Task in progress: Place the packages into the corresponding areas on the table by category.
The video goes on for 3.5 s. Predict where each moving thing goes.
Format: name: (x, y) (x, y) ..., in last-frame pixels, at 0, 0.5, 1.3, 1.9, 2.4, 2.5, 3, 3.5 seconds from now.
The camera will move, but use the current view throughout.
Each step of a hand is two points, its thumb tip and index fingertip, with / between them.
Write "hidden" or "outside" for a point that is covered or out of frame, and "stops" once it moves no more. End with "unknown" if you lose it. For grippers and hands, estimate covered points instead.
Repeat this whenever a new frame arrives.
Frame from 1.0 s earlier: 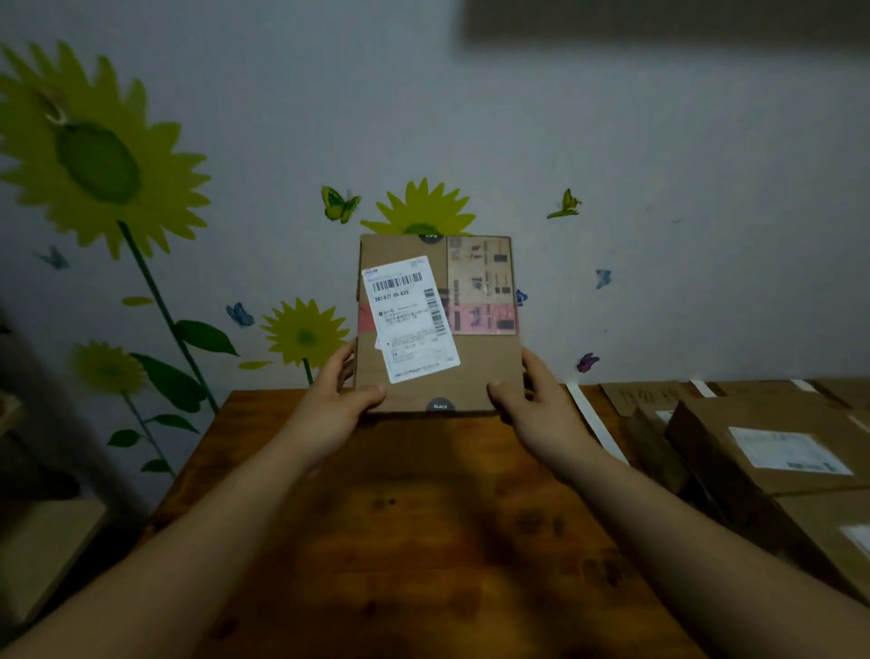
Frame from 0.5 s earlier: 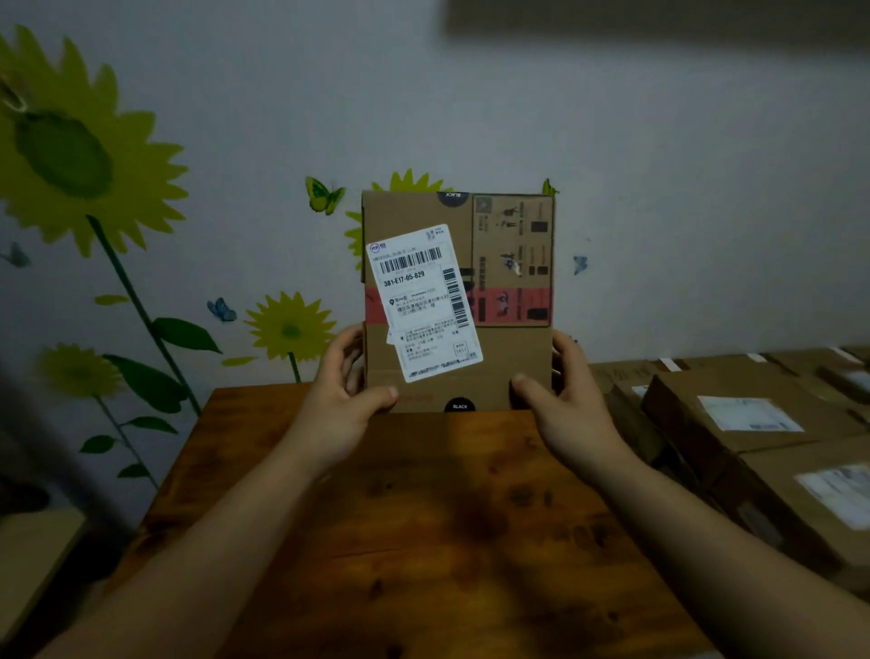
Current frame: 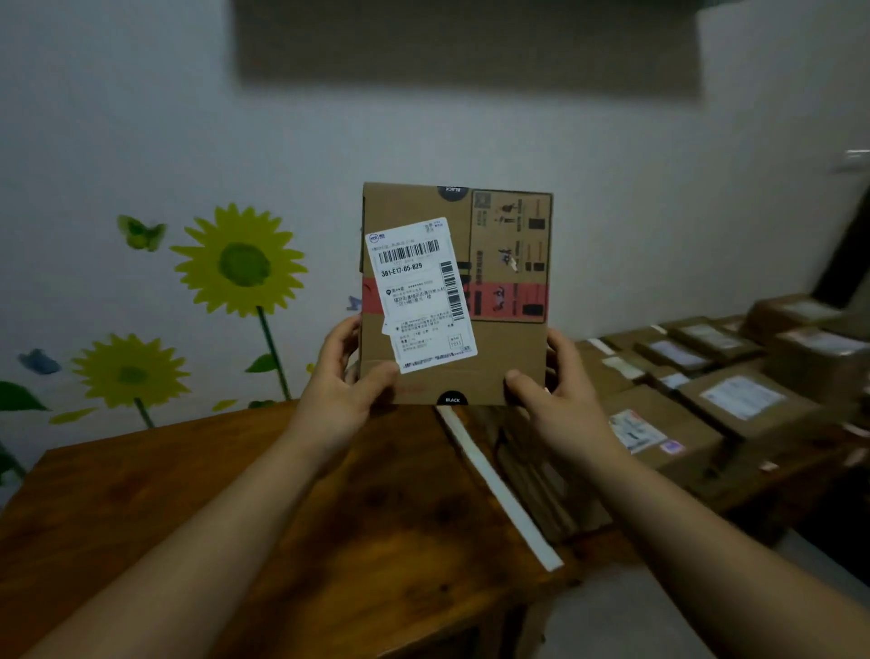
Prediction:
flat cardboard box with pink tape and white label: (455, 295) (743, 322) (724, 272) (690, 324) (683, 327) (683, 327) (686, 326) (701, 322)
left hand: (394, 361)/(368, 312) (657, 339)/(646, 291) (692, 285)/(659, 246) (672, 338)/(649, 315) (667, 335)/(636, 323) (671, 333)/(640, 321) (674, 338)/(644, 321) (681, 336)/(645, 323)
right hand: (504, 369)/(527, 323) (806, 332)/outside (775, 287)/(784, 267) (724, 328)/(711, 314) (715, 326)/(702, 314) (714, 323)/(701, 313) (717, 324)/(705, 312) (728, 315)/(710, 304)

